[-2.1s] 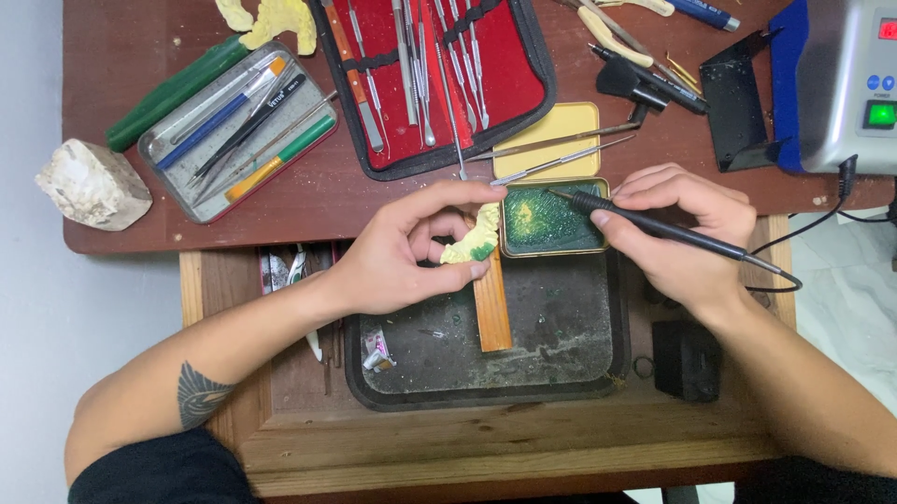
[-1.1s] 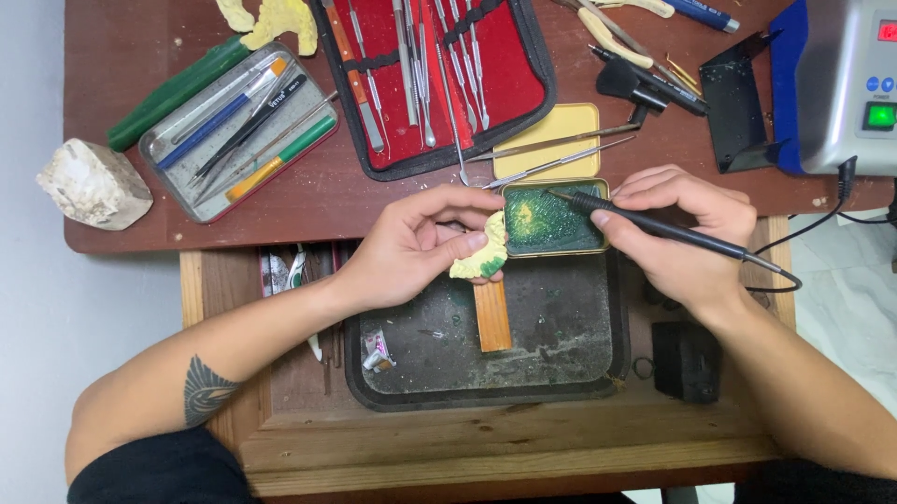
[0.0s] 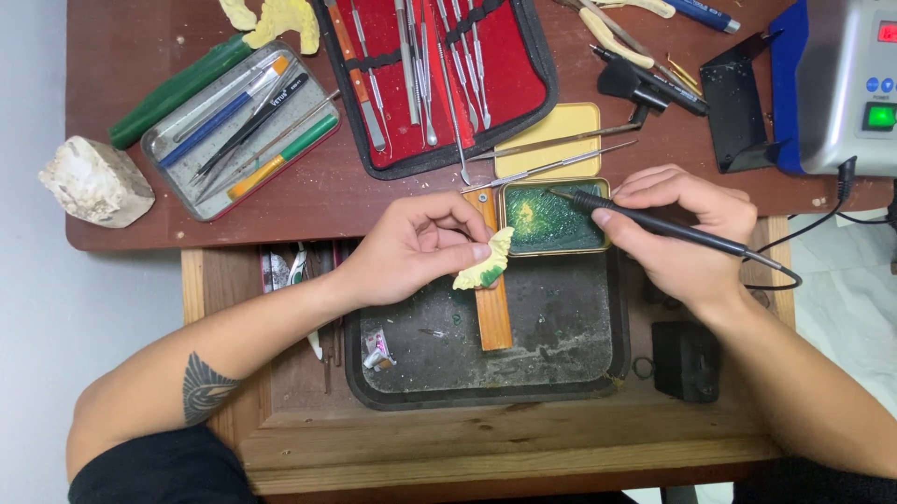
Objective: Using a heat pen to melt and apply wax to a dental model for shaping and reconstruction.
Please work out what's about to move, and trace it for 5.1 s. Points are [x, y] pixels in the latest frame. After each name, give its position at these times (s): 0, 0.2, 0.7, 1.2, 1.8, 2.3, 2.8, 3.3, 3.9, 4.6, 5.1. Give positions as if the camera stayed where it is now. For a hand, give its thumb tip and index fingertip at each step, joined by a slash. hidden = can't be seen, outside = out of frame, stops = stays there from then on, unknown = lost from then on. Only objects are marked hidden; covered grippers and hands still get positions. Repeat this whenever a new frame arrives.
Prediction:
black corded heat pen: [664, 228] [665, 228] [683, 267] [640, 285] stops
left hand: [486, 254]/[487, 243] [494, 269]/[494, 262] [492, 259]/[492, 258] [494, 267]/[495, 262] [493, 268]/[494, 263] [492, 266]/[509, 244] stops
right hand: [596, 208]/[622, 206] [596, 206]/[621, 205] [626, 275]/[650, 250] [570, 306]/[589, 281] stops

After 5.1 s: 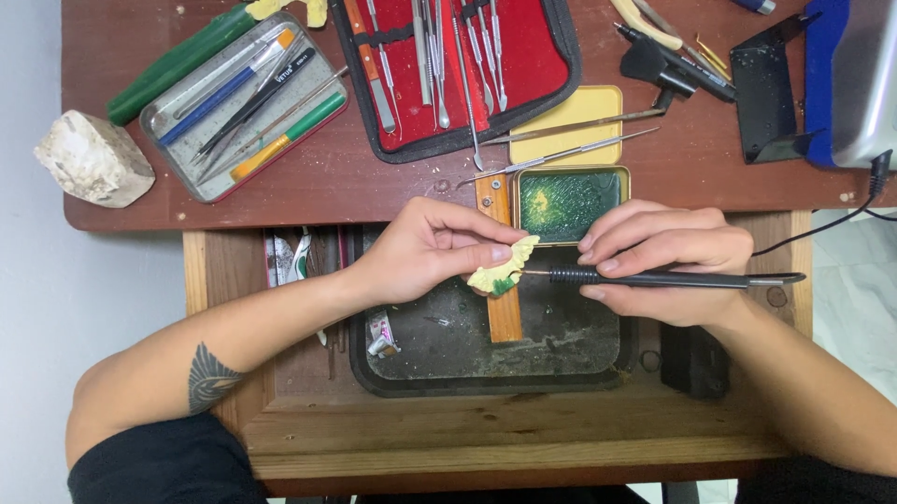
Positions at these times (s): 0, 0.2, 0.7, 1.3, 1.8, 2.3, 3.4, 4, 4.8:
yellow dental model with green wax: [505, 270] [504, 270] [505, 270] [505, 270] [504, 269] [503, 267] [523, 264] stops
black corded heat pen: [656, 280] [657, 279] [656, 278] [656, 278] [655, 278] [660, 276] [680, 234] stops
left hand: [506, 257]/[523, 236] [507, 257]/[523, 236] [507, 257]/[523, 236] [506, 258]/[524, 235] [505, 257]/[525, 236] [504, 254]/[523, 224] [508, 273]/[514, 236] stops
right hand: [581, 297]/[603, 275] [580, 296]/[602, 273] [581, 295]/[601, 274] [582, 294]/[602, 273] [582, 294]/[602, 273] [588, 290]/[612, 269] [610, 208]/[636, 209] stops

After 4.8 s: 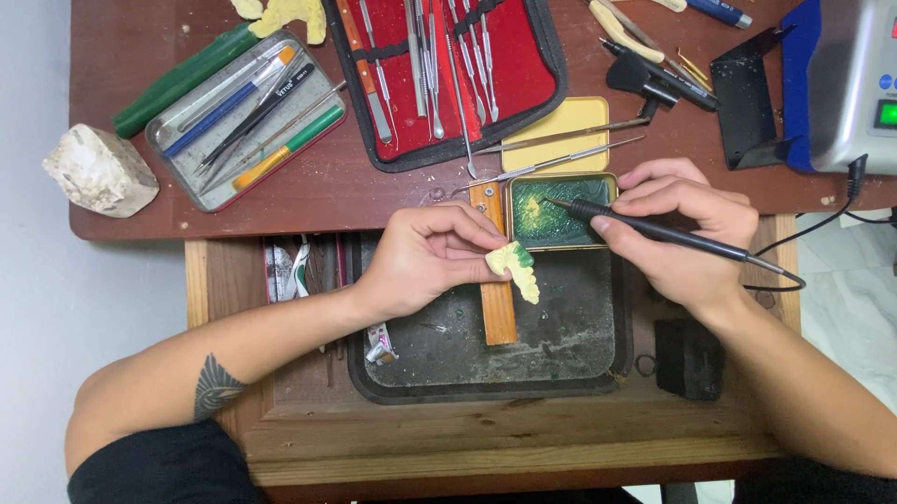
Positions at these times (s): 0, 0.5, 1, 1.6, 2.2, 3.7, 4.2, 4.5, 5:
black corded heat pen: [662, 234] [661, 232] [661, 234] [662, 234] [675, 246] [647, 258] stops
right hand: [595, 213]/[620, 210] [594, 213]/[618, 210] [594, 213]/[619, 210] [595, 213]/[619, 210] [613, 237]/[639, 224] [584, 266]/[609, 247] stops

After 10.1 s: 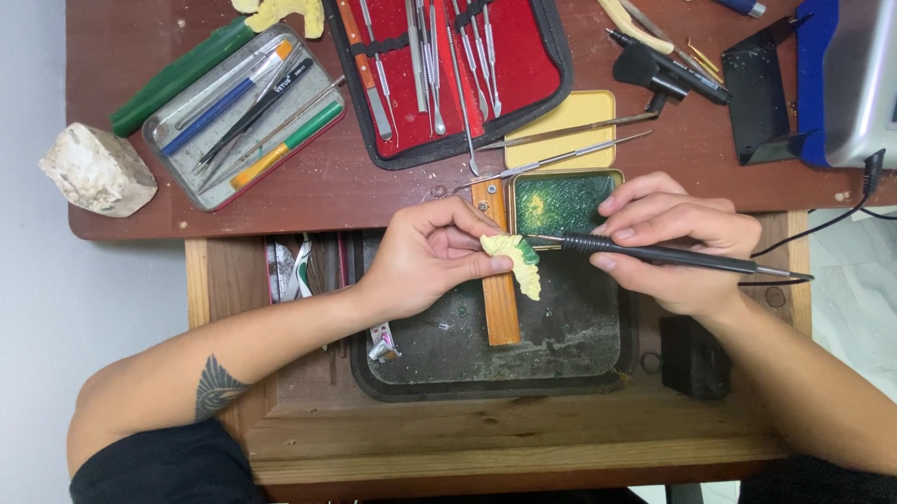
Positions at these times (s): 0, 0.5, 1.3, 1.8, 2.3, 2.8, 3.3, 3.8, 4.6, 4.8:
black corded heat pen: [660, 255] [660, 256] [690, 227] stops
right hand: [591, 260]/[619, 242] [591, 262]/[620, 243] [617, 210]/[641, 202] [613, 205]/[637, 206] stops

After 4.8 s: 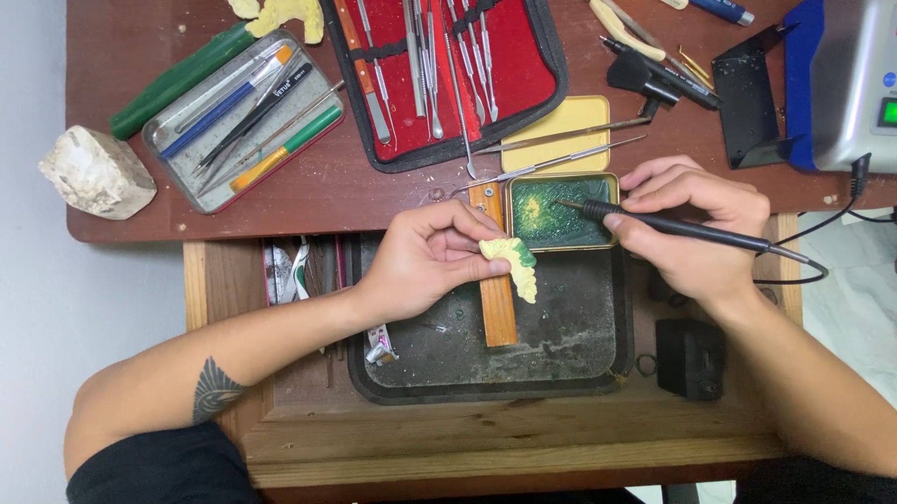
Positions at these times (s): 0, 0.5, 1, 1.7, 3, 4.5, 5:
black corded heat pen: [678, 227] [662, 251] [651, 253] stops
right hand: [606, 211]/[631, 211] [600, 255]/[629, 235] [590, 265]/[620, 244] stops

